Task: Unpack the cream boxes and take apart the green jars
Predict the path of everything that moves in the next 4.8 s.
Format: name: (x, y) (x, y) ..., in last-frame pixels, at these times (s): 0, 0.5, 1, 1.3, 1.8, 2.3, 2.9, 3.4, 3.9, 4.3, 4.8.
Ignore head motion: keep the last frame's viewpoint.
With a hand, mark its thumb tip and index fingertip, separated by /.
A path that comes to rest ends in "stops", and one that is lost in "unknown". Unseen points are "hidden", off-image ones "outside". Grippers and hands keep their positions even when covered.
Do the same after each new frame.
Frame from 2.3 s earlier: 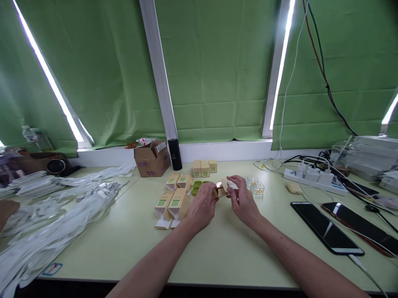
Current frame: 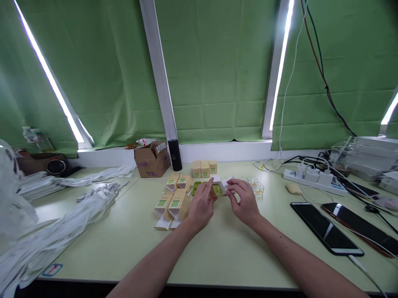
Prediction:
cream cardboard box with green label: (218, 188) (218, 189) (222, 191) (222, 188) (221, 187) (221, 189) (207, 181) stops
green jar lid: (216, 190) (218, 190) (222, 191) (225, 191) (229, 189) (224, 206) (231, 201) (231, 197) (225, 197) (226, 200) (226, 201)
clear jar body: hidden hidden hidden hidden (225, 191) (222, 213) (224, 202) (226, 207) stops
left hand: (212, 197)/(213, 177) (213, 198)/(215, 179) (217, 199)/(225, 184) (217, 198)/(224, 182) (214, 195)/(219, 179) (214, 199)/(224, 183) (201, 190)/(205, 172) (204, 191)/(205, 172) (205, 184)/(199, 174) (201, 182)/(201, 177) (202, 184)/(204, 179)
right hand: (230, 191)/(227, 193) (226, 197)/(224, 191) (225, 192)/(224, 193) (227, 189)/(229, 193) (233, 183)/(234, 187) (223, 196)/(228, 200) (230, 194)/(233, 197) (231, 191)/(233, 193) (228, 192)/(227, 194) (229, 193)/(227, 195) (230, 195)/(227, 198)

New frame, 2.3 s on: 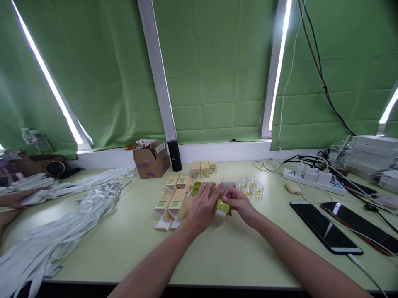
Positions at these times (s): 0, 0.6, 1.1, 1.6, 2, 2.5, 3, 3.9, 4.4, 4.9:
cream cardboard box with green label: (221, 190) (206, 181) (208, 182) (205, 181) (205, 183) (208, 183) (212, 186) (221, 184) stops
green jar lid: (223, 206) (230, 201) (230, 197) (225, 198) (225, 200) stops
clear jar body: (221, 213) (223, 202) (225, 208) stops
left hand: (213, 199)/(223, 183) (200, 191)/(205, 172) (204, 191)/(204, 173) (205, 184)/(199, 174) (201, 182)/(200, 178) (201, 184)/(204, 179) (205, 186)/(208, 180) (218, 195)/(216, 182) stops
right hand: (222, 197)/(227, 200) (230, 194)/(232, 197) (231, 191)/(233, 193) (228, 192)/(227, 194) (229, 193)/(227, 195) (229, 195)/(227, 198) (224, 191)/(221, 188) (226, 188)/(222, 188) (225, 188)/(222, 188) (222, 192)/(221, 190)

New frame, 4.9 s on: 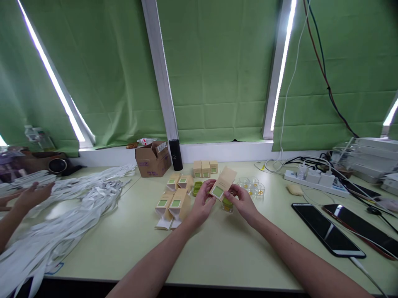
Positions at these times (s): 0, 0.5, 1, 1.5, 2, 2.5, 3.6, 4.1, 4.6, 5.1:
cream cardboard box with green label: (223, 184) (223, 185) (223, 184) (224, 183) (224, 183) (227, 186) (225, 184) (225, 186) (226, 189) (227, 190)
left hand: (218, 195)/(217, 183) (218, 197)/(217, 183) (215, 204)/(217, 183) (220, 194)/(218, 181) (220, 197)/(218, 181) (221, 203)/(220, 180) (217, 193)/(219, 183) (218, 194)/(217, 184) (218, 193)/(217, 182) (218, 190)/(218, 192)
right hand: (224, 192)/(222, 190) (224, 192)/(223, 191) (227, 190)/(224, 190) (227, 189)/(225, 188) (227, 190)/(225, 188) (233, 184)/(228, 188) (229, 187)/(225, 185) stops

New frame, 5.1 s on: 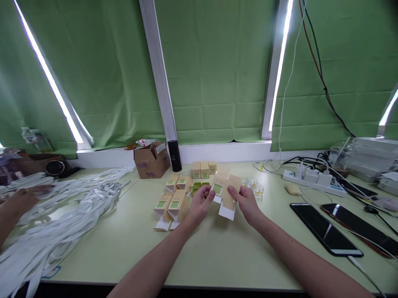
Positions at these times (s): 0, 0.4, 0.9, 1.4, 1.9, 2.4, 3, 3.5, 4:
cream cardboard box with green label: (226, 191) (213, 186) (218, 187) (207, 176) (229, 155) (236, 162) (243, 170) stops
left hand: (217, 191)/(217, 193) (206, 190)/(208, 189) (204, 191)/(210, 194) (209, 184)/(205, 187) (212, 186)/(210, 188) (214, 189)/(214, 190) (216, 195)/(216, 193) (222, 210)/(226, 192) (217, 210)/(219, 192)
right hand: (229, 187)/(225, 190) (229, 188)/(229, 183) (228, 192)/(228, 186) (218, 195)/(216, 191) (236, 162)/(239, 164) unknown

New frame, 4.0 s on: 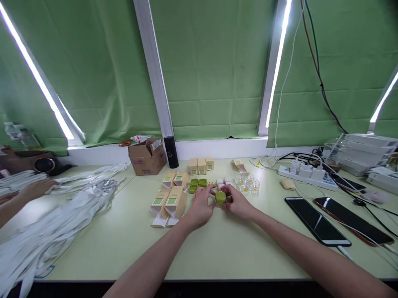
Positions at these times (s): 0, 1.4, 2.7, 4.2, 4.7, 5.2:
green jar lid: (220, 196) (219, 187) (210, 181) (214, 191) (202, 183) (202, 183)
clear jar body: (220, 203) (217, 190) (214, 186) (221, 192) (221, 191) (241, 179)
left hand: (214, 206)/(216, 188) (219, 191)/(220, 185) (208, 185)/(211, 188) (210, 187)/(210, 191) (199, 178)/(199, 184) (200, 178)/(199, 184)
right hand: (222, 206)/(220, 192) (225, 192)/(219, 183) (227, 190)/(223, 186) (219, 199)/(218, 188) (224, 199)/(221, 186) (240, 183)/(240, 170)

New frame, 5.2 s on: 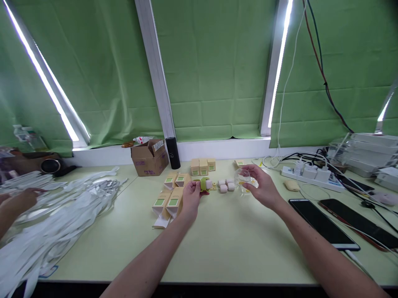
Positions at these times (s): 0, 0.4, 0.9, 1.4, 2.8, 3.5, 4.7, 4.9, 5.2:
green jar lid: (204, 184) (205, 185) (206, 185) (206, 185) (212, 194) (217, 193) (218, 185) stops
clear jar body: (243, 180) (260, 189) (260, 193) (262, 196) stops
white inner jar pot: (208, 184) (210, 186) (211, 186) (211, 185) (218, 193) (222, 190) (224, 186) stops
left hand: (202, 179)/(201, 185) (203, 179)/(202, 185) (204, 179)/(202, 186) (205, 180)/(204, 186) (215, 195)/(214, 197) (212, 196)/(220, 188) (219, 191)/(220, 187) (220, 192)/(221, 187) (219, 192)/(216, 182)
right hand: (242, 183)/(242, 170) (268, 194)/(258, 185) (270, 196)/(259, 187) (261, 186)/(252, 173) (215, 201)/(215, 187) (219, 193)/(217, 191) (221, 193)/(223, 184) (221, 193)/(224, 185) (222, 193)/(227, 185)

